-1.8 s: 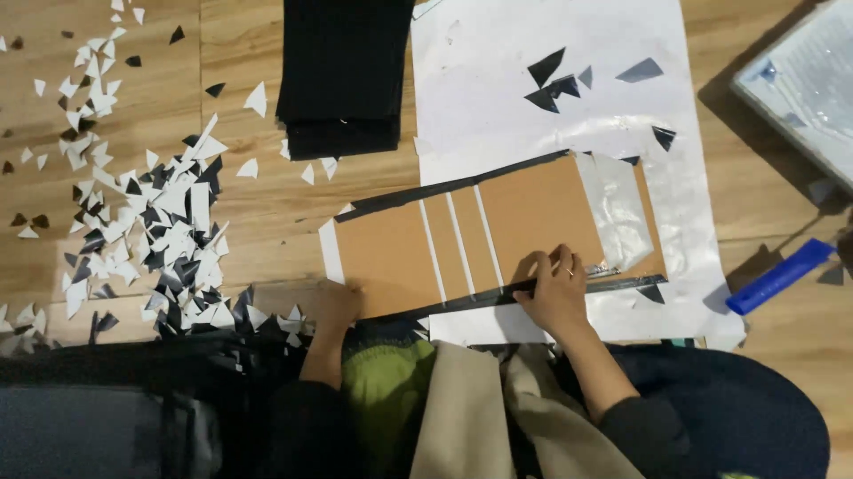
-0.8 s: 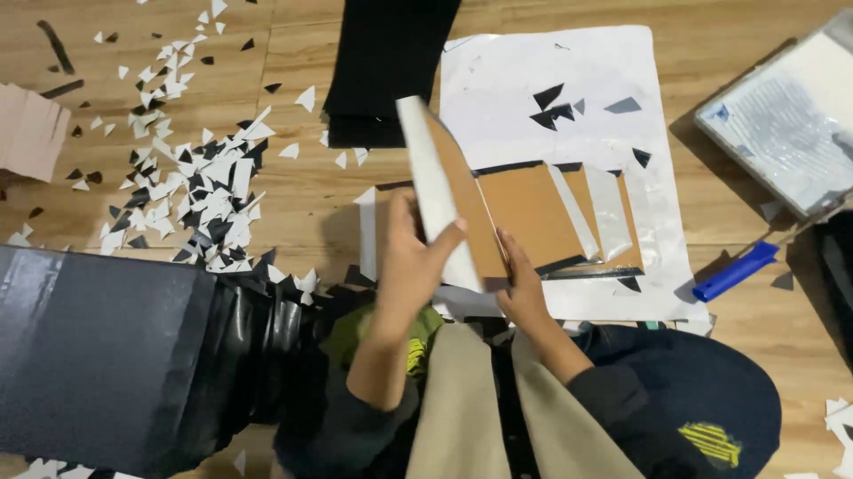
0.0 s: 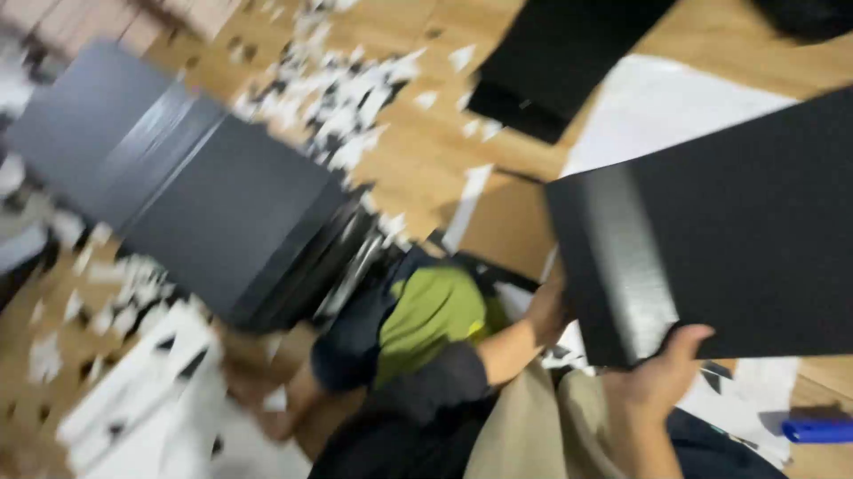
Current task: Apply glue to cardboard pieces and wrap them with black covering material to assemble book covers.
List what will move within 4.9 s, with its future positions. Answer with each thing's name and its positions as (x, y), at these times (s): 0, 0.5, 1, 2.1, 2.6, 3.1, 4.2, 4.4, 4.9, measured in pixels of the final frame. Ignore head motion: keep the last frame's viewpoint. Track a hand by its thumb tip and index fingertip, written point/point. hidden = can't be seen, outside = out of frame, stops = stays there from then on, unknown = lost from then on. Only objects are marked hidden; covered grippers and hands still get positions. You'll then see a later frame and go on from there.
black-wrapped cardboard book cover: (693, 246) (665, 257) (686, 258) (661, 253) (696, 268) outside (570, 73) stops
black-wrapped cardboard book cover: (509, 229) (509, 229) (509, 229) (509, 229) (509, 229) (509, 229) (614, 252) (619, 251) (700, 221)
left hand: (606, 274)/(606, 273) (591, 272)/(603, 271) (587, 275)/(578, 269) (580, 228)/(551, 183) (589, 215)/(561, 173) outside (481, 234)/(459, 221) (506, 226)/(485, 221) (594, 229)/(620, 223)
right hand: (709, 324)/(691, 297) (715, 337)/(698, 286) (775, 339)/(756, 295) (592, 301)/(570, 270) (639, 297)/(618, 262) (735, 286)/(821, 280) (572, 322)/(597, 294) (578, 318)/(605, 286) (671, 318)/(703, 286)

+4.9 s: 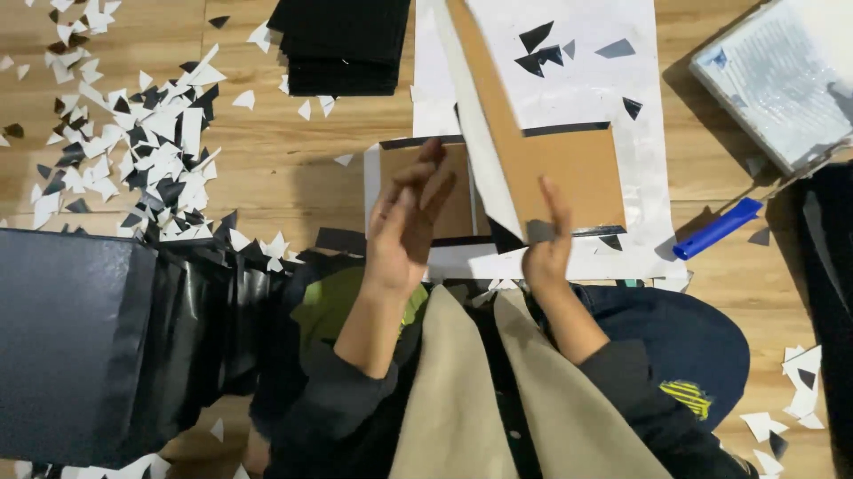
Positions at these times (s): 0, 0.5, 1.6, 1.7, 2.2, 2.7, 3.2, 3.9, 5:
black-wrapped cardboard book cover: (500, 133) (532, 134) outside outside outside outside stops
black-wrapped cardboard book cover: (480, 190) (480, 190) (480, 190) (480, 190) (480, 190) (508, 162) (567, 159) (528, 158) (525, 161)
left hand: (409, 188)/(432, 170) (447, 211)/(455, 203) outside outside (337, 15)/(325, 33) (380, 219)/(345, 208) (440, 181)/(446, 179) (448, 201)/(465, 193) (450, 220)/(449, 215)
right hand: (542, 221)/(550, 182) (540, 231)/(518, 213) (591, 166)/(545, 170) (571, 172)/(541, 176) (541, 182)/(521, 181) (513, 191)/(507, 191) (485, 247)/(490, 175) (523, 232)/(489, 218) (494, 212)/(482, 216)

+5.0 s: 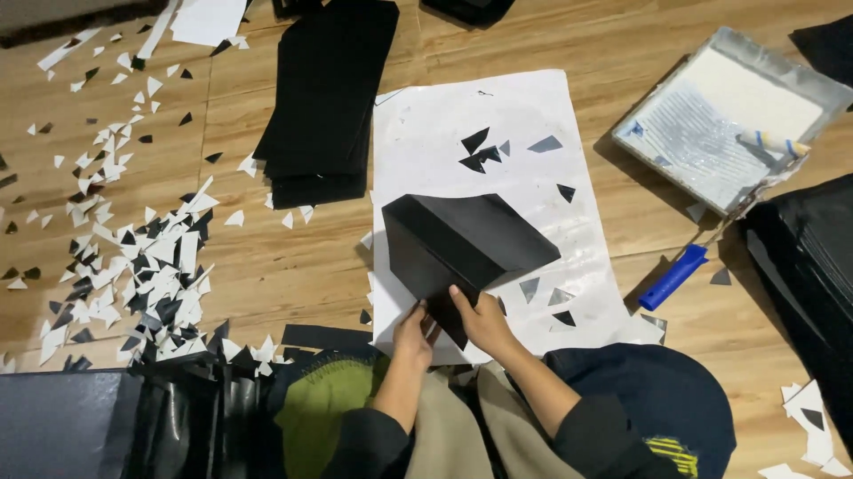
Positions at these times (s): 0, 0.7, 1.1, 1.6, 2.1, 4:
black-wrapped cardboard book cover: (460, 250) (425, 238) (416, 35) (322, 86) (325, 96) (325, 96)
left hand: (425, 302)/(424, 298) (346, 265)/(338, 250) outside (296, 140)/(268, 164) (401, 348)/(398, 293) unknown
right hand: (458, 291)/(450, 295) (547, 261)/(481, 236) (497, 250)/(478, 255) (473, 255)/(463, 260) (485, 245)/(498, 222) outside

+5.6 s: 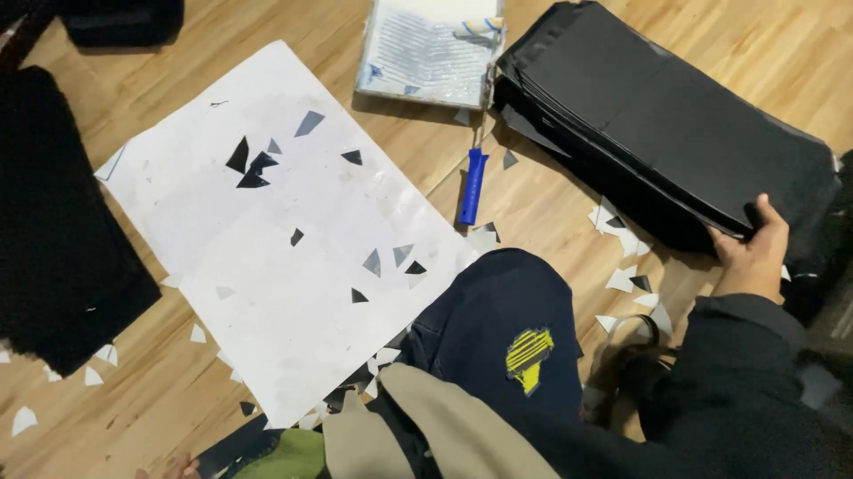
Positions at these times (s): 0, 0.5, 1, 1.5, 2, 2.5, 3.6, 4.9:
bundle of black-wrapped cardboard covers: (673, 126) (579, 116) (427, 99) (304, 294) (299, 320) (292, 329) (289, 320) (287, 314)

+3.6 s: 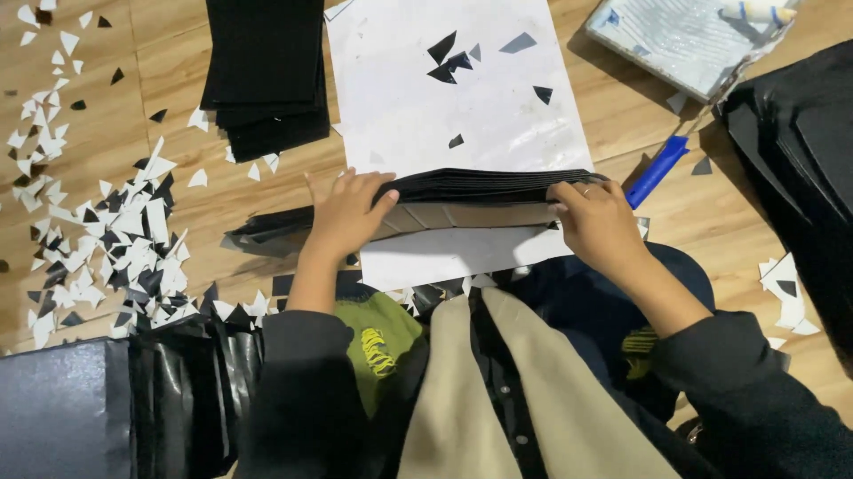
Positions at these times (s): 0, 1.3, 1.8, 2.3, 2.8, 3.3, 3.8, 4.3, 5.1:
bundle of black-wrapped cardboard covers: (433, 202) (431, 199) (423, 197) (422, 198) (421, 199) (417, 195) (418, 194) (412, 199) (419, 190)
left hand: (398, 191)/(396, 178) (444, 186)/(455, 165) (440, 182)/(438, 172) (440, 191)/(436, 182) (466, 203)/(449, 191) (449, 200)/(450, 196) (458, 187)/(447, 194) (440, 209)/(447, 196) (440, 196)/(432, 190)
right hand: (559, 208)/(557, 201) (547, 202)/(555, 199) (541, 242)/(543, 215) (549, 231)/(543, 219) (531, 258)/(534, 232) (536, 254)/(526, 234) (526, 273)/(526, 257) (525, 236)/(518, 225) (583, 143)/(549, 169)

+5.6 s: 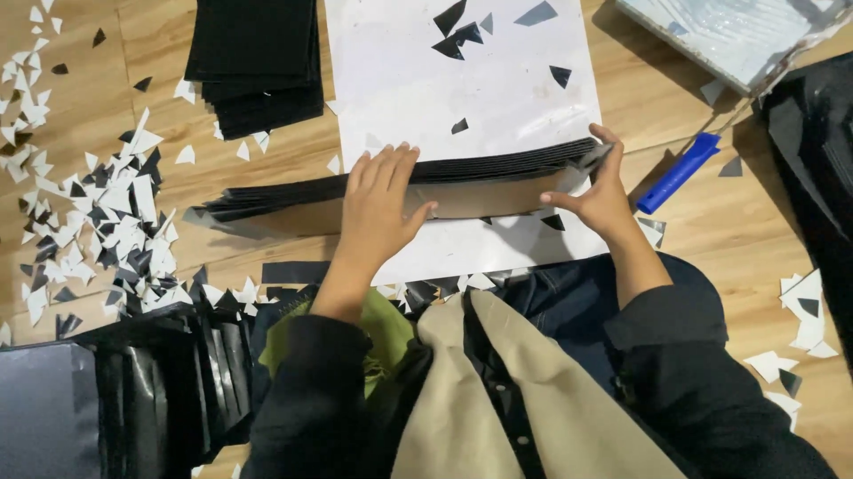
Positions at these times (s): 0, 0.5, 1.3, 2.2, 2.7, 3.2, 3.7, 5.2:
bundle of black-wrapped cardboard covers: (413, 190) (412, 201) (418, 221) (399, 209) (410, 193) (396, 182) (417, 185) (402, 191)
left hand: (434, 204)/(416, 151) (288, 230)/(266, 199) (294, 253)/(256, 228) (311, 241)/(258, 187) (359, 204)/(333, 184) (350, 155)/(328, 132) (374, 160)/(359, 136) (457, 242)/(461, 213)
right hand: (543, 198)/(598, 127) (555, 203)/(578, 166) (552, 223)/(567, 169) (555, 209)/(587, 156) (529, 202)/(565, 165) (521, 176)/(555, 152) (528, 165)/(555, 145) (522, 199)/(522, 192)

